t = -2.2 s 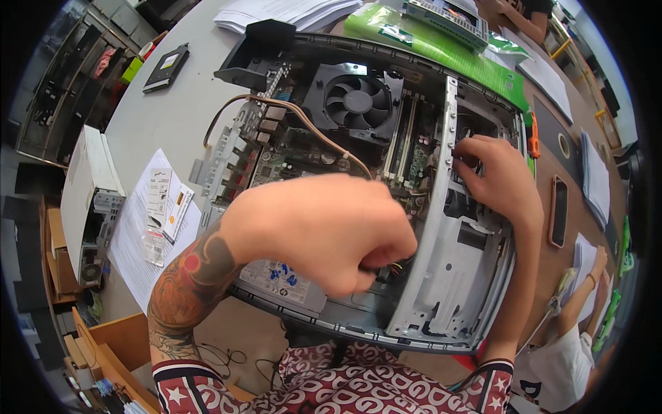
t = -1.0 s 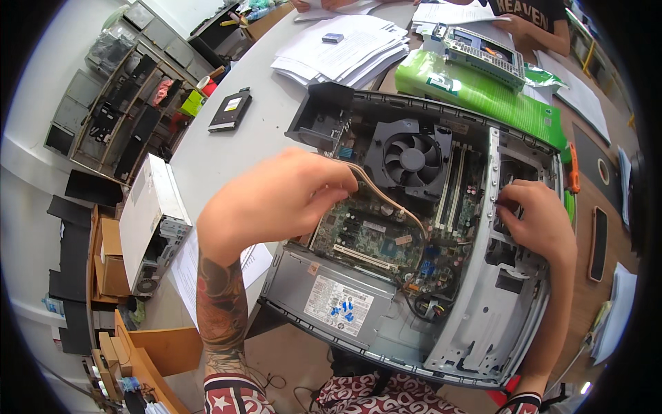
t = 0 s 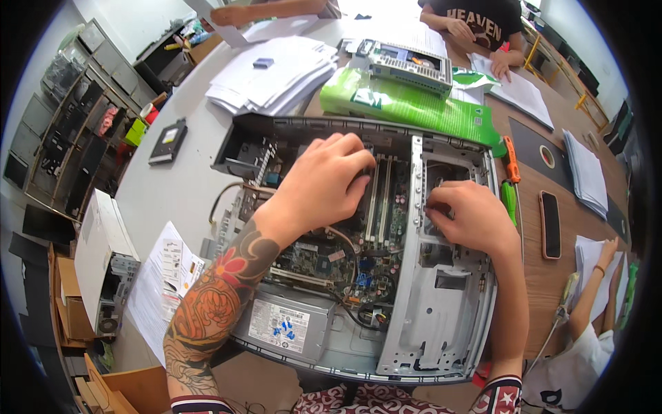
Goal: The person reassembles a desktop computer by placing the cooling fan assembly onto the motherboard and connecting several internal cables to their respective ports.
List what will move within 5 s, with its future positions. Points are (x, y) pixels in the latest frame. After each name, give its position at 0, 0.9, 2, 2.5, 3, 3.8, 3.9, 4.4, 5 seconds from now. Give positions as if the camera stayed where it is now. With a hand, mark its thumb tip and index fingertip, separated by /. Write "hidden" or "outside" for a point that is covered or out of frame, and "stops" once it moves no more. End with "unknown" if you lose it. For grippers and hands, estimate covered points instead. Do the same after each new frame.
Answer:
left hand: (360, 179)/(366, 169) (361, 242)/(367, 233) (386, 243)/(386, 236) (390, 208)/(397, 201) (399, 202)/(396, 199) (397, 197)/(391, 195) stops

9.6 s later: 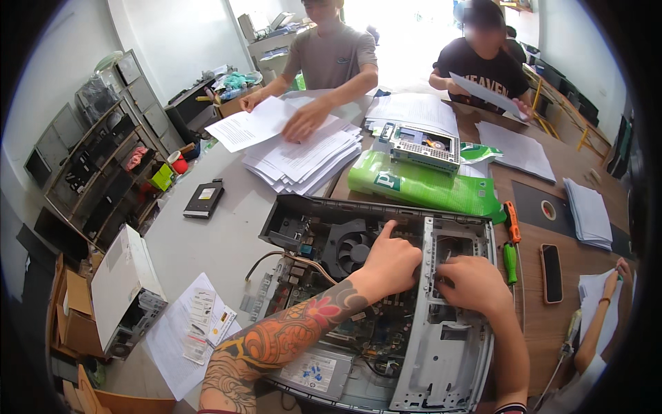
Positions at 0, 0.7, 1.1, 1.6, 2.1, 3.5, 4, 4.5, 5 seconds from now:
left hand: (407, 273)/(401, 270) (404, 272)/(401, 271) (401, 273)/(399, 271) (403, 271)/(399, 268) (404, 271)/(407, 265) (380, 217)/(372, 217) (375, 225)/(378, 221) (375, 247)/(366, 245) (342, 241)/(351, 236)

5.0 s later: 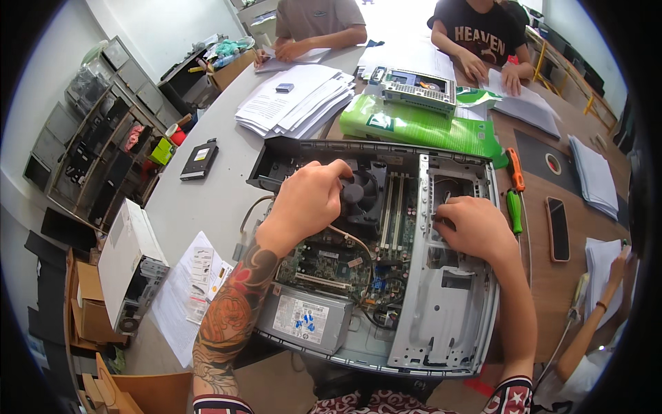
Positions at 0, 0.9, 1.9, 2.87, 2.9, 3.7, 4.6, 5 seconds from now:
left hand: (334, 182)/(343, 177) (363, 208)/(360, 179) (358, 231)/(375, 162) (356, 229)/(366, 167) (355, 230)/(364, 168) (360, 226)/(359, 176) (362, 228)/(362, 182) (361, 230)/(347, 199)

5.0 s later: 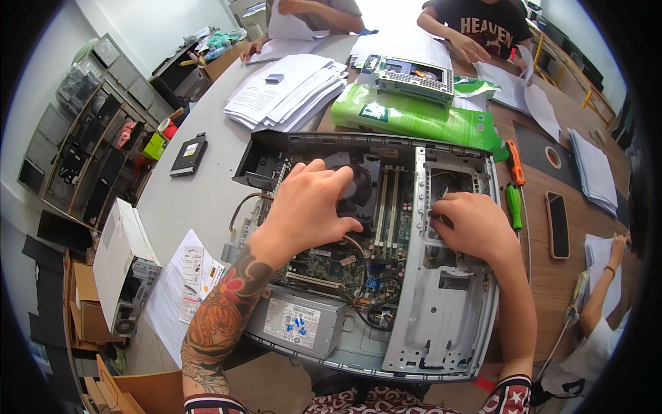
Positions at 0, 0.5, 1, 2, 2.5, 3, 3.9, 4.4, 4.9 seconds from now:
left hand: (354, 226)/(339, 195) (353, 224)/(341, 186) (357, 225)/(355, 178) (351, 230)/(342, 180) (357, 225)/(358, 174) stops

